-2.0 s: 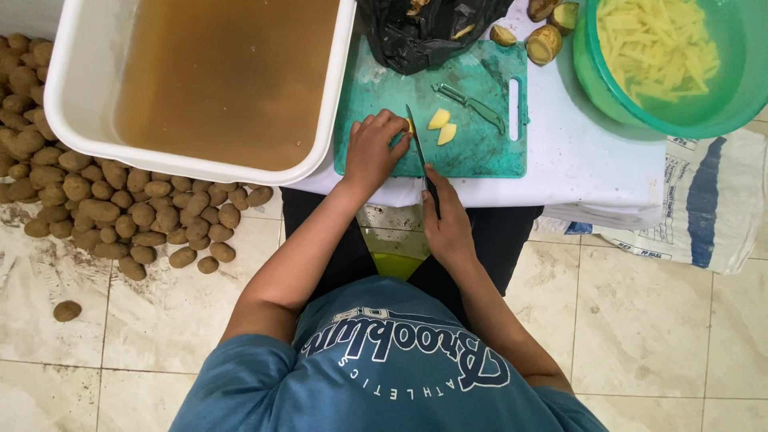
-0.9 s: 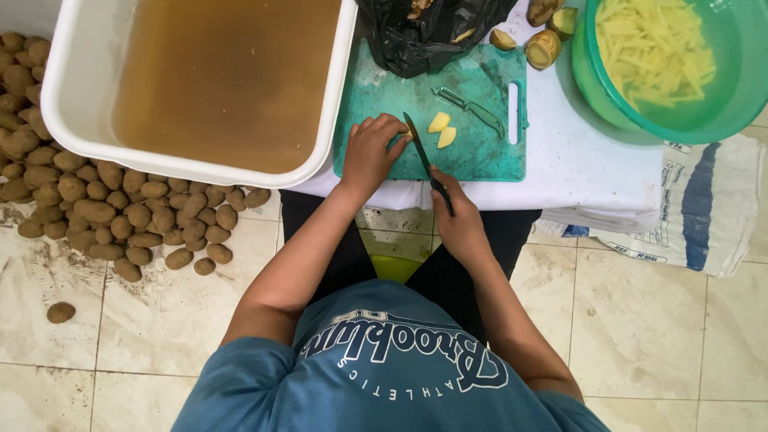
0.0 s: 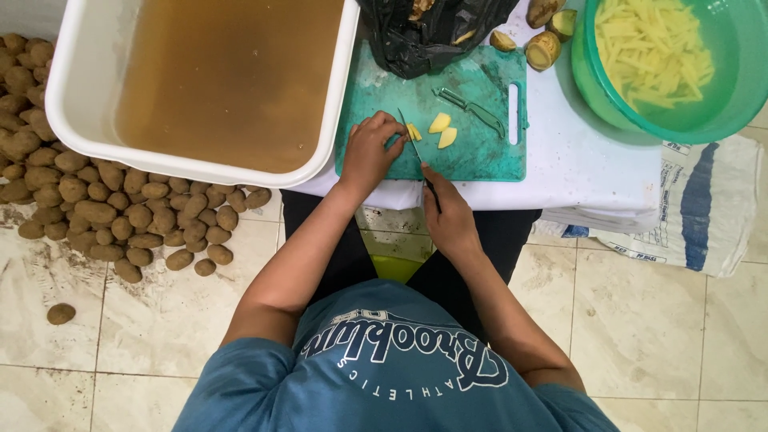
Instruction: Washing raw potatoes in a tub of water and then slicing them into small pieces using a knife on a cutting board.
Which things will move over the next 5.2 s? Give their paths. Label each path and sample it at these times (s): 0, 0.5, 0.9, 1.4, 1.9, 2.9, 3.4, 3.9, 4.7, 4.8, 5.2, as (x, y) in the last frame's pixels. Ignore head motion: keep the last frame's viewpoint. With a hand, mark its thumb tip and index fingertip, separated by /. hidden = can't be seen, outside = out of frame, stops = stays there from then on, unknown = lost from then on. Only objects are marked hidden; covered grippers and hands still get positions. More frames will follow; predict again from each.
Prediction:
black-handled kitchen knife: (420, 162) (461, 183) (453, 183) (438, 184) (589, 114) (517, 138) (483, 149) (483, 152) (480, 154) (468, 160) (456, 165)
peeled potato piece: (410, 132) (413, 134) (415, 134) (415, 133) (606, 30) hidden hidden hidden hidden hidden hidden
peeled potato piece: (439, 122) (439, 122) (439, 122) (439, 122) (439, 122) (439, 122) (439, 119) (438, 121) (421, 111) (407, 99) (402, 118)
left hand: (406, 138)/(405, 138) (403, 139)/(403, 138) (407, 142)/(407, 140) (407, 139)/(414, 130) (391, 129)/(397, 110) (425, 139)/(431, 116) (445, 128)/(440, 119) (413, 96)/(405, 98) (424, 117)/(425, 108) (409, 98)/(409, 93) (405, 113)/(400, 108)
right hand: (427, 191)/(424, 168) (480, 202)/(474, 179) (470, 197)/(462, 177) (458, 198)/(449, 178) (593, 144)/(611, 118) (509, 164)/(525, 136) (485, 185)/(493, 161) (485, 188)/(492, 165) (482, 191)/(487, 168) (471, 193)/(477, 169) (463, 194)/(464, 175)

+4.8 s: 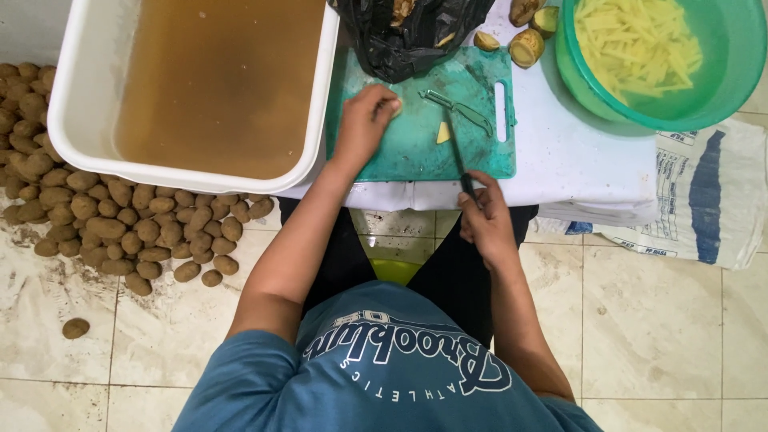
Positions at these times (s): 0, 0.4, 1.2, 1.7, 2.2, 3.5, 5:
black-handled kitchen knife: (460, 164) (449, 170) (429, 168) (423, 165) (421, 166) (426, 171) (455, 177)
peeled potato piece: (396, 108) (393, 126) (406, 129) stops
left hand: (399, 106)/(399, 102) (396, 121)/(392, 116) (403, 131)/(405, 124) (407, 130)/(408, 129) (411, 133)/(408, 130) (406, 133)/(405, 127) (403, 132)/(398, 134)
right hand: (464, 196)/(469, 173) (457, 198)/(457, 179) (435, 193)/(433, 167) (428, 195)/(426, 166) (425, 198)/(425, 168) (432, 203)/(431, 174) (473, 191)/(466, 166)

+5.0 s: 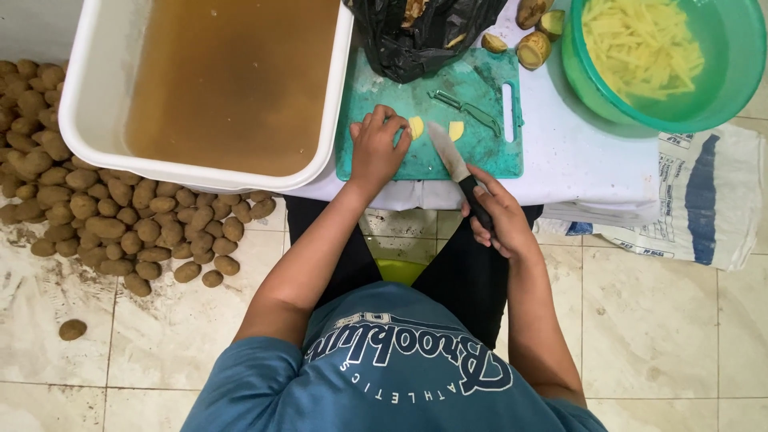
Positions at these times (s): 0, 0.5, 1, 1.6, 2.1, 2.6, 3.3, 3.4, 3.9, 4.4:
black-handled kitchen knife: (461, 175) (453, 174) (665, 98) (602, 112) (496, 193) (455, 174) (444, 177) (448, 176) (442, 174) (437, 164)
peeled potato piece: (415, 127) (423, 124) (712, 27) hidden hidden hidden hidden hidden hidden hidden
peeled potato piece: (456, 130) (456, 130) (456, 130) (456, 130) (456, 130) (416, 115) (404, 137) (404, 137) (405, 123) (409, 125)
left hand: (409, 129)/(404, 132) (406, 126)/(409, 120) (403, 121)/(405, 121) (405, 122)/(405, 123) (404, 125)/(406, 124) (398, 118)/(402, 120) (388, 119)/(389, 119) (390, 124)/(389, 121) (389, 127)/(388, 115) (402, 136)/(406, 128)
right hand: (479, 189)/(471, 165) (475, 189)/(464, 164) (630, 133)/(673, 103) (585, 152)/(608, 124) (512, 205)/(507, 187) (474, 188)/(466, 169) (458, 196)/(456, 175) (460, 195)/(458, 173) (451, 193)/(450, 173) (440, 191)/(446, 164)

